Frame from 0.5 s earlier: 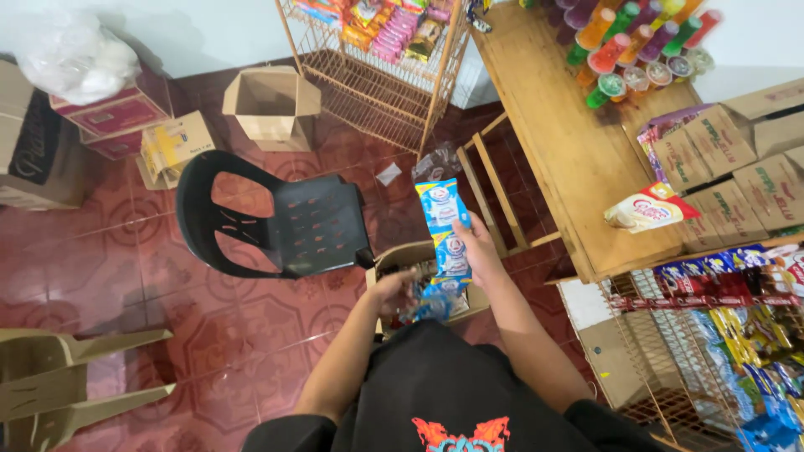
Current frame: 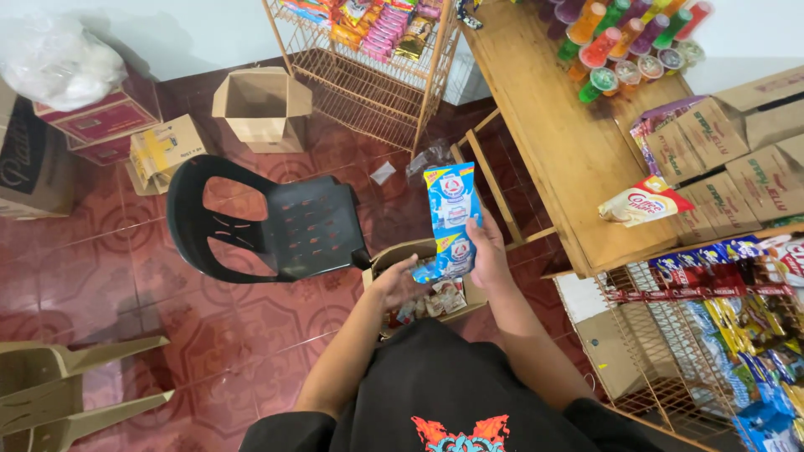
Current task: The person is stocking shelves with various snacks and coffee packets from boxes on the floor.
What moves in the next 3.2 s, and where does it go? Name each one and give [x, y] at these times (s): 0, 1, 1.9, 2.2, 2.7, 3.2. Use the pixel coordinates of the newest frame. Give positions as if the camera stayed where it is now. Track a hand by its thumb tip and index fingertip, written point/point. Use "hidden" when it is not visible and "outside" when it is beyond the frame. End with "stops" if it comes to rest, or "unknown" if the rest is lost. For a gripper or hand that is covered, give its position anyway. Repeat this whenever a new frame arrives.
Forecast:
strip of blue Bear Brand milk sachets: [451, 226] [452, 234] [421, 252] [424, 253] [485, 289] [539, 381]
left hand: [412, 254]/[433, 285] [428, 255]/[426, 239] [396, 222]/[396, 209] [427, 235]/[411, 220] [495, 284]/[495, 244] [550, 346]/[558, 358]
right hand: [472, 221]/[464, 202] [474, 223]/[468, 211] [422, 251]/[423, 233] [434, 256]/[439, 242] [476, 313]/[496, 292] [539, 407]/[558, 376]

